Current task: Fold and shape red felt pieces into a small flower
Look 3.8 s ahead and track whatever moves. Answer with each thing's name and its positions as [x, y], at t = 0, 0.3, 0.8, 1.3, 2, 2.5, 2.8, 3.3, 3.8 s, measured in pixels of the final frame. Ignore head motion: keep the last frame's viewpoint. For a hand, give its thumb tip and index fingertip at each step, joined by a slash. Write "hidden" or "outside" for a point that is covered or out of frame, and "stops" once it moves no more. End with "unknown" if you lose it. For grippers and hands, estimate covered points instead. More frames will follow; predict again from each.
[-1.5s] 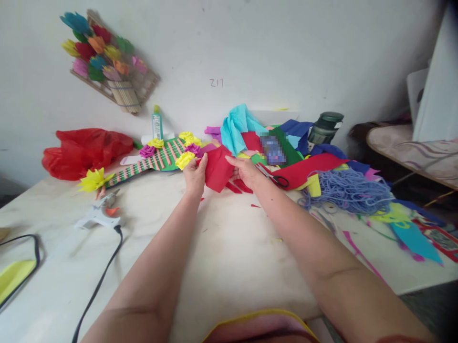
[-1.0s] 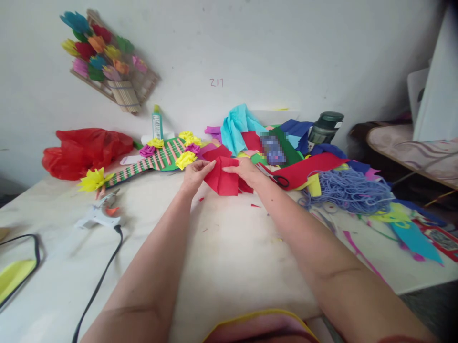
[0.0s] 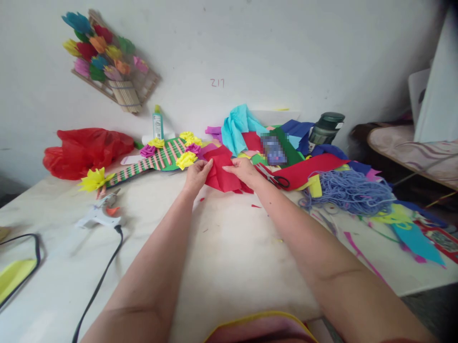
right hand: [222, 167]/[229, 170] [224, 163]/[229, 168] [223, 162]/[221, 158] [224, 164]/[219, 157] [226, 167]/[219, 164] [221, 167]/[219, 167] [221, 168]/[218, 169] [222, 165]/[222, 167] [221, 168]/[223, 171]

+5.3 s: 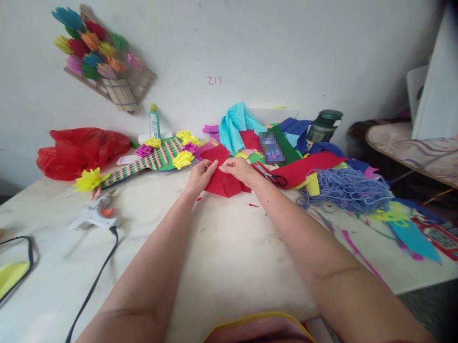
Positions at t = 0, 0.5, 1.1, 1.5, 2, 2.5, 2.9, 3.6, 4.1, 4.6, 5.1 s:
red felt square: [223, 181] [221, 178] [220, 181] [214, 164] [215, 168] [218, 173] [218, 175] stops
left hand: [219, 163]/[212, 173] [216, 160]/[210, 168] [216, 164]/[214, 171] [204, 155]/[201, 166] [206, 161]/[205, 164] [209, 165]/[206, 167] [210, 166]/[206, 167] [208, 168]/[208, 165] stops
right hand: [220, 168]/[223, 173] [220, 165]/[225, 170] [219, 169]/[225, 172] [225, 152]/[223, 161] [220, 164]/[231, 166] [222, 164]/[230, 167] [223, 164]/[228, 165] [225, 165]/[223, 160] [227, 165]/[223, 160] [227, 166]/[223, 162] [226, 162]/[223, 164]

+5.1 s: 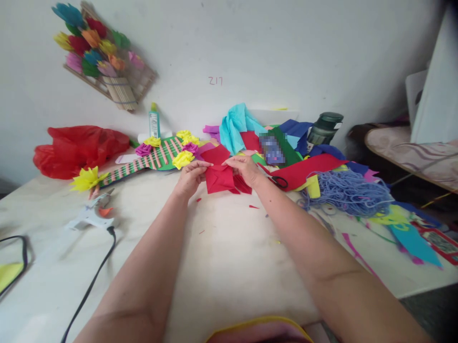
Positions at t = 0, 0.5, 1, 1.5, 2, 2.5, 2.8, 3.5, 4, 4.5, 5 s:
left hand: [207, 169]/[209, 166] [212, 169]/[210, 162] [212, 166]/[211, 167] [213, 165]/[209, 171] [215, 169]/[212, 170] [216, 171]/[213, 171] [217, 170]/[214, 174] [217, 169]/[213, 173] [214, 165]/[207, 174] [216, 169]/[213, 172] [214, 167]/[213, 169]
right hand: [227, 163]/[224, 164] [222, 167]/[222, 161] [221, 168]/[220, 160] [219, 169]/[218, 162] [220, 161]/[219, 166] [219, 167]/[223, 171] stops

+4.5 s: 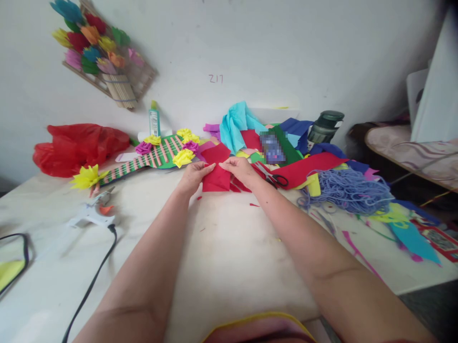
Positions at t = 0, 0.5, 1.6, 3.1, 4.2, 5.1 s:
left hand: [216, 167]/[213, 170] [214, 165]/[213, 167] [212, 169]/[217, 163] [221, 176]/[220, 154] [218, 171]/[217, 170] [217, 168]/[217, 169]
right hand: [219, 164]/[223, 169] [218, 165]/[225, 169] [224, 160]/[226, 165] [219, 172]/[223, 168] [215, 173]/[220, 172] [216, 169]/[222, 172]

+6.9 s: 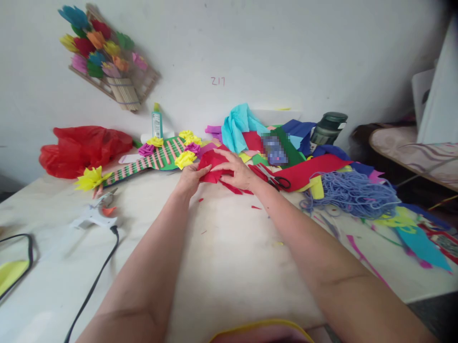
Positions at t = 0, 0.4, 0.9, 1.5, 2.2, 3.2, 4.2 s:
right hand: [225, 176]/[213, 172] [219, 176]/[214, 178] [219, 180]/[207, 178] [214, 179]/[213, 175] [216, 171]/[219, 173] [226, 160]/[227, 163] [228, 174]/[230, 171]

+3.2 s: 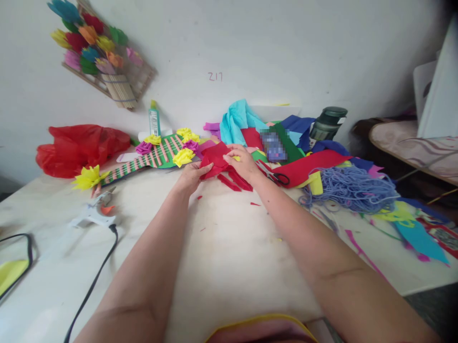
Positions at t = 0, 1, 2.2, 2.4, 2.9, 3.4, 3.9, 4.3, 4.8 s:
left hand: [214, 166]/[215, 166] [218, 167]/[218, 168] [221, 171]/[220, 172] [221, 170]/[221, 172] [217, 171]/[212, 175] [209, 160]/[212, 170] [217, 167]/[215, 169] stops
right hand: [224, 157]/[226, 160] [226, 172]/[228, 168] [218, 176]/[231, 171] [217, 175]/[225, 173] [217, 169]/[228, 169] [218, 169]/[226, 169] [218, 169]/[226, 174] [218, 173]/[227, 174] [219, 170]/[230, 168]

